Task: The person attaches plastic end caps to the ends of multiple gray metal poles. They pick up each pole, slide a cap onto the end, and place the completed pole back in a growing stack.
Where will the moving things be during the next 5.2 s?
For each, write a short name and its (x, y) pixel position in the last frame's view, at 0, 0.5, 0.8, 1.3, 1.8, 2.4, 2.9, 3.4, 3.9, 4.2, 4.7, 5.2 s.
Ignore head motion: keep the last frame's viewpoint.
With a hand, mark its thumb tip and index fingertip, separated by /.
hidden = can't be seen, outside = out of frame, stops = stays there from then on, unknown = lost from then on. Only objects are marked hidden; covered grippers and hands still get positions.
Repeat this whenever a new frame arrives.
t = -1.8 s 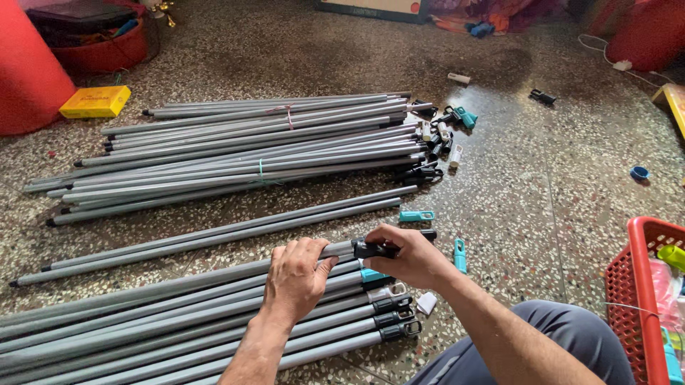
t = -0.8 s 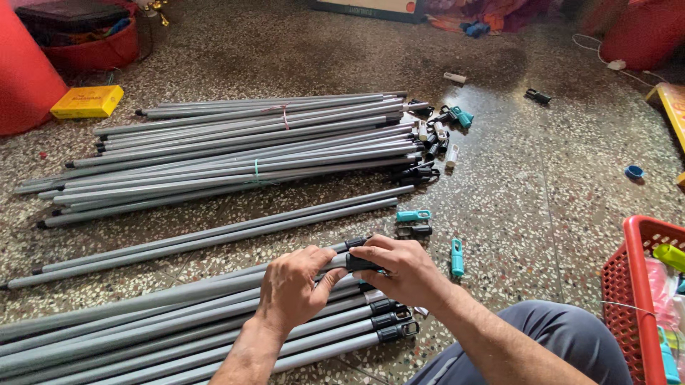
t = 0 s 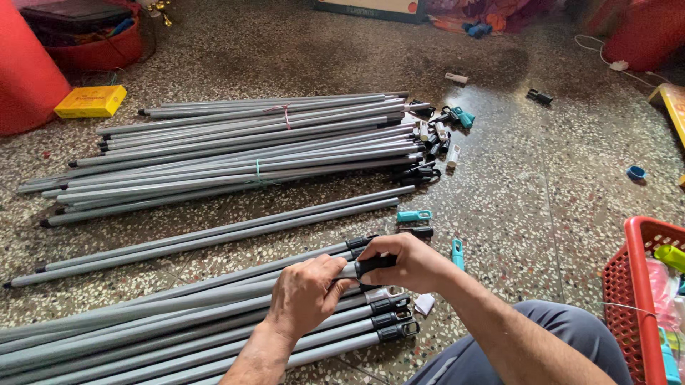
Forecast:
gray metal pole: (180, 304) (178, 307) (179, 302) (185, 301) (190, 305) (180, 314) (178, 316) (177, 315) (177, 316) (177, 321) (171, 327) (173, 324)
black plastic end cap: (376, 263) (370, 268) (379, 258) (381, 256) (377, 255) (370, 267) (369, 266) (371, 263) (369, 262) (364, 276) (366, 278) (365, 272)
left hand: (355, 283)/(344, 265) (359, 286)/(348, 266) (338, 283)/(317, 276) (336, 283)/(318, 280) (334, 281)/(305, 288) (339, 285)/(311, 289) (340, 283)/(307, 293) (346, 289)/(312, 297) (342, 281)/(306, 296) (330, 296)/(315, 296) (316, 296)/(312, 293) (319, 296)/(315, 290)
right hand: (365, 280)/(359, 263) (358, 272)/(359, 270) (370, 273)/(366, 255) (362, 267)/(374, 266) (367, 269)/(371, 253) (353, 254)/(367, 270) (359, 280)/(359, 258) (355, 279)/(362, 273) (361, 280)/(360, 258) (354, 275)/(365, 272) (350, 264)/(373, 285) (353, 273)/(358, 267)

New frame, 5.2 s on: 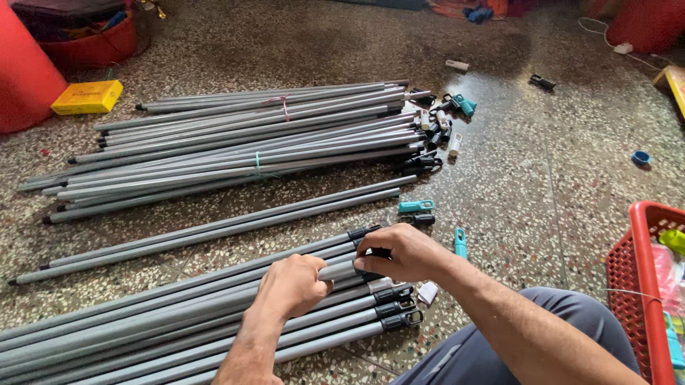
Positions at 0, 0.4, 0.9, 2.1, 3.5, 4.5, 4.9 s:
gray metal pole: (182, 313) (181, 317) (187, 311) (186, 305) (197, 296) (203, 292) (203, 292)
gray metal pole: (204, 235) (204, 235) (204, 235) (204, 235) (204, 235) (204, 235) (227, 221)
left hand: (324, 286)/(321, 280) (329, 288)/(324, 283) (331, 286)/(330, 281) (331, 283)/(321, 280) (305, 276)/(298, 265) (318, 240)/(310, 228) (318, 238)/(306, 224)
right hand: (358, 263)/(363, 257) (357, 258)/(374, 269) (361, 258)/(376, 263) (349, 271)/(373, 272) (396, 251)/(390, 238) (380, 214)/(382, 202) (387, 202)/(389, 185)

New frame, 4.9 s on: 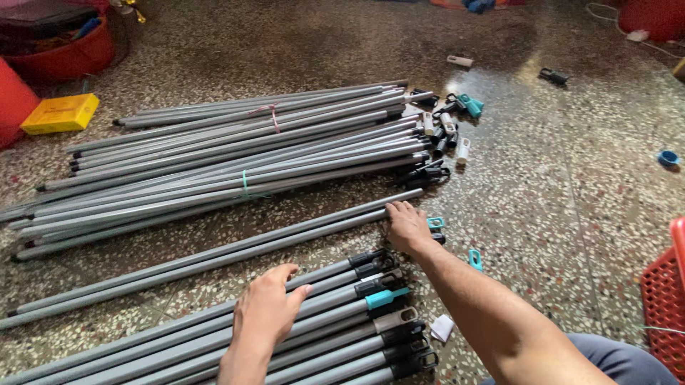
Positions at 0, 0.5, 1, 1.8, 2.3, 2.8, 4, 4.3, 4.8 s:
gray metal pole: (198, 266) (186, 290) (167, 339) (173, 354) (178, 352) (185, 351) (185, 354) (182, 355) (169, 359)
black plastic end cap: (437, 238) (437, 238) (437, 238) (437, 238) (437, 238) (437, 238) (422, 255) (401, 275) (386, 269)
left hand: (307, 287)/(293, 268) (308, 293)/(288, 271) (305, 298)/(300, 281) (353, 317)/(348, 294) (349, 317)/(348, 294) (355, 319)/(351, 297) (355, 310)/(347, 290) (358, 311)/(347, 291) (352, 312)/(338, 300)
right hand: (386, 224)/(387, 204) (379, 240)/(374, 233) (355, 287)/(349, 268) (399, 288)/(391, 275) (394, 285)/(389, 279) (397, 282)/(393, 276) (433, 262)/(429, 250) (434, 262)/(417, 256) (398, 277)/(384, 249)

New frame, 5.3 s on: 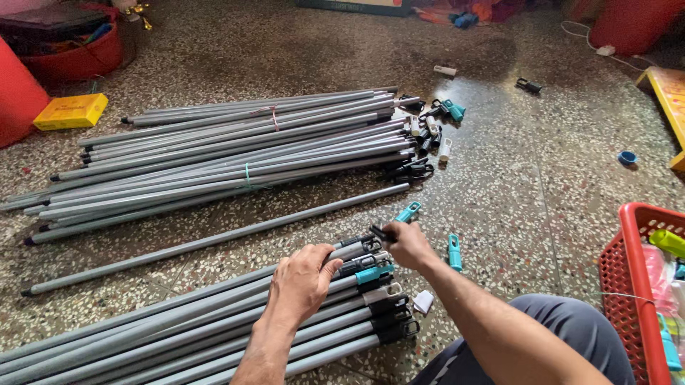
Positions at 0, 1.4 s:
black plastic end cap: (382, 234) (378, 251)
left hand: (340, 261)/(333, 252) (353, 261)/(348, 246)
right hand: (388, 243)/(384, 237) (372, 266)/(369, 238)

